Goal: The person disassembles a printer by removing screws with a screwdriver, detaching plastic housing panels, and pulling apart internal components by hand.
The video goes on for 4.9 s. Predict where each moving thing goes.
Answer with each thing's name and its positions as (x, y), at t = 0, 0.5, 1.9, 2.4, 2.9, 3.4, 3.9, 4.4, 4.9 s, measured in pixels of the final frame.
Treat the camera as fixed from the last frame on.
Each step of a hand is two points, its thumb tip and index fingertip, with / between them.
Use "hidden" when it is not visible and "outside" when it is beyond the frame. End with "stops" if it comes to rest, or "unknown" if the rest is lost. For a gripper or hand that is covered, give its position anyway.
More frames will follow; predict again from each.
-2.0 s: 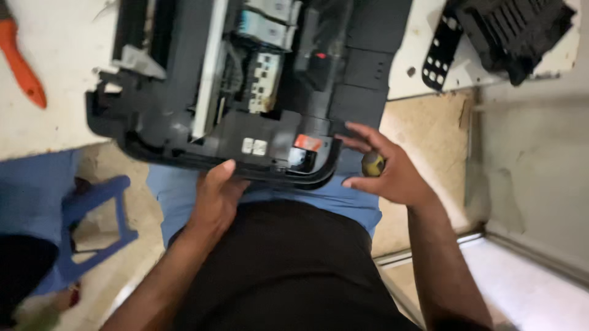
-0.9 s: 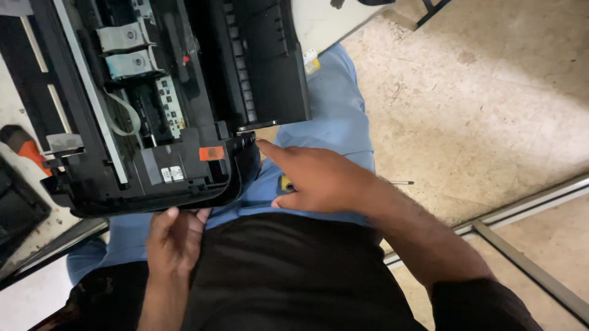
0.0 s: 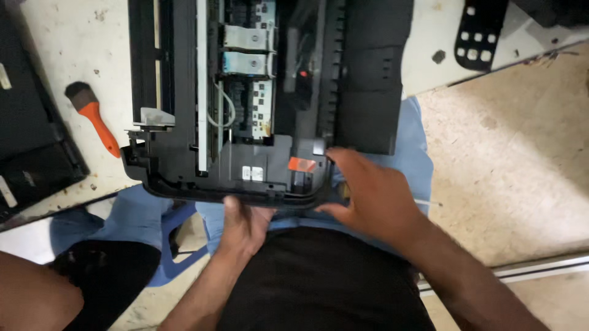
black open printer body: (253, 74) (255, 76) (252, 87) (248, 90) (241, 94) (245, 95) (238, 90) (251, 89) (244, 79)
curved black side housing panel: (230, 197) (228, 200) (235, 197) (229, 200) (227, 200) (228, 200) (229, 197) (236, 201) (243, 200)
yellow-handled screwdriver: (373, 195) (357, 183) (347, 188) (342, 173) (346, 174) (345, 177) (341, 174) (338, 175) (333, 106)
left hand: (235, 184)/(256, 160) (256, 204)/(278, 185) (279, 193)/(281, 189) (278, 193)/(285, 191) (270, 194)/(266, 190) (269, 188)/(278, 183) (256, 198)/(261, 175) (271, 205)/(274, 190) (233, 184)/(233, 164)
right hand: (323, 209)/(327, 152) (315, 201)/(328, 147) (312, 207)/(338, 149) (317, 192)/(328, 159) (320, 197)/(336, 162) (322, 195)/(332, 171) (315, 189)/(325, 167) (314, 189)/(324, 169) (303, 117)/(324, 57)

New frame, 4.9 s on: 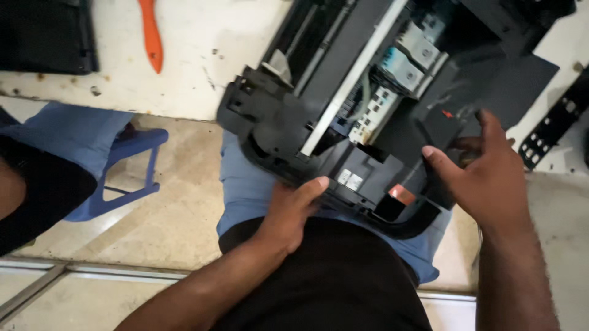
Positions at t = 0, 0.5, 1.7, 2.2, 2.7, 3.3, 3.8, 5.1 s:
black open printer body: (391, 83) (390, 82) (396, 69) (392, 80) (384, 87) (386, 76) (394, 48) (378, 49)
curved black side housing panel: (318, 198) (307, 197) (335, 207) (342, 209) (351, 201) stops
yellow-handled screwdriver: (465, 158) (447, 176) (467, 167) (474, 170) (467, 165) hidden hidden hidden
left hand: (324, 181)/(316, 155) (304, 184)/(288, 143) (285, 179)/(281, 142) (290, 188)/(289, 157) (265, 149)/(259, 124) (270, 154)/(270, 132) (278, 156)/(254, 127) (264, 128)/(260, 138)
right hand: (429, 151)/(476, 108) (449, 121)/(459, 98) (464, 110)/(480, 65) (466, 104)/(484, 66) (462, 101)/(471, 60) (472, 99)/(495, 58) (473, 91)/(487, 53) (463, 96)/(478, 55)

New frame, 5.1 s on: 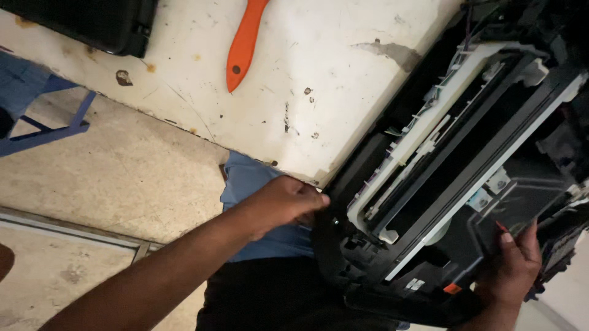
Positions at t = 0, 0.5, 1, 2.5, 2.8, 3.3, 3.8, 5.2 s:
black open printer body: (469, 175) (466, 175) (466, 176) (462, 188) (476, 196) (492, 216) (479, 201) (547, 277)
curved black side housing panel: (396, 305) (391, 306) (390, 305) (385, 307) (379, 310) (367, 301) (362, 288) (376, 297)
yellow-handled screwdriver: hidden hidden hidden hidden hidden (493, 268) (475, 235) hidden
left hand: (328, 197)/(317, 203) (340, 217)/(337, 212) (332, 217)/(337, 205) (313, 228)/(326, 204) (323, 224)/(335, 203) (313, 233)/(329, 210) (324, 228)/(341, 209) (442, 304)/(487, 286)
right hand: (503, 237)/(522, 203) (501, 234)/(520, 202) (505, 232)/(524, 202) (504, 232)/(520, 201) (498, 231)/(523, 210) (497, 252)/(492, 235) (490, 242)/(503, 217) (517, 165)/(537, 168)

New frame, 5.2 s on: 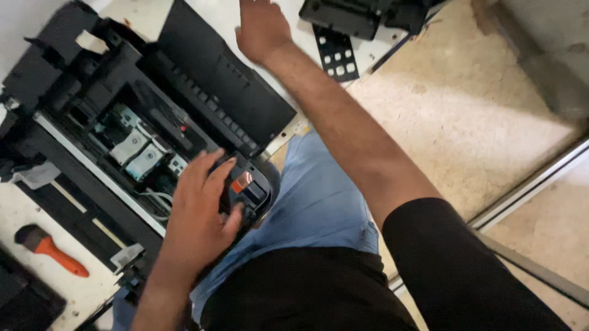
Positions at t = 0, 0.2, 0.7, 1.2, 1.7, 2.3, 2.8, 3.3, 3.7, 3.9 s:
black open printer body: (133, 161) (139, 146) (132, 139) (127, 144) (137, 165) (139, 168) (149, 165) (127, 158) (107, 145) (108, 145)
curved black side housing panel: (216, 262) (216, 262) (221, 246) (214, 235) (188, 242) (175, 243) (169, 240) (155, 236) (162, 243) (169, 235)
yellow-handled screwdriver: hidden (255, 33) (277, 56) stops
left hand: (239, 208)/(231, 159) (213, 191)/(236, 147) (238, 146)/(217, 145) (240, 131)/(214, 146) (249, 133)/(219, 152) (234, 133)/(219, 148) (244, 136)/(229, 137) (222, 128)/(204, 146) (201, 104)/(184, 115) (196, 112)/(185, 117)
right hand: (235, 27)/(242, 0) (235, 35)/(244, 1) (267, 204)/(251, 148) (274, 206)/(251, 152) (246, 171)/(253, 154) (233, 169)/(248, 157) (226, 165)/(244, 158) (219, 161)/(234, 160) (231, 175)/(247, 177) (227, 185)/(247, 189)

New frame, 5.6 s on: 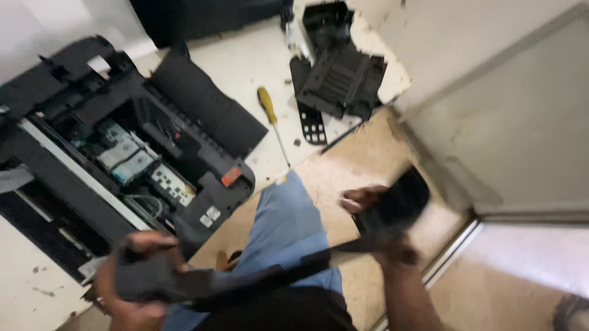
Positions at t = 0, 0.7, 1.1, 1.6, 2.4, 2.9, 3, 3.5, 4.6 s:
curved black side housing panel: (281, 271) (379, 49) (339, 49) (304, 55) stops
yellow-handled screwdriver: (274, 123) (274, 123) (274, 123) (274, 123) (274, 123) (277, 128) (289, 141) (335, 155) (294, 140)
right hand: (417, 261)/(372, 189) (362, 95)/(396, 77) (318, 100)/(337, 71) (314, 127)/(328, 113) (276, 128)/(278, 115) (296, 144)/(293, 142) (308, 159)/(302, 156) (318, 146)/(314, 137) (286, 148)/(284, 135)

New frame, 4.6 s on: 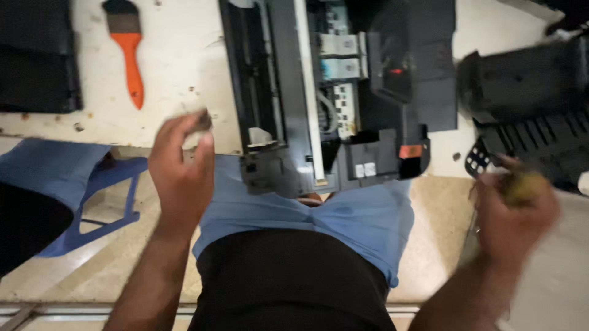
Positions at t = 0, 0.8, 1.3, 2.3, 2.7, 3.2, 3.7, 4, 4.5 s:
yellow-handled screwdriver: (515, 184) (304, 182) (279, 174) (261, 185) (252, 176) (250, 191) (267, 195) (269, 179) (269, 186)
left hand: (206, 134)/(205, 116) (270, 184)/(234, 146) (273, 188)/(234, 146) (242, 186)/(255, 176) (236, 189)/(253, 175) (239, 190)/(257, 170) (246, 168)/(258, 172) (256, 164)/(235, 167) (262, 162)/(243, 169)
right hand: (487, 177)/(500, 166) (315, 202)/(278, 181) (267, 183)/(251, 181) (211, 230)/(232, 172) (222, 188)/(221, 205) (228, 195)/(224, 206) (244, 204)/(206, 183) (226, 213)/(220, 153) (243, 200)/(226, 167)

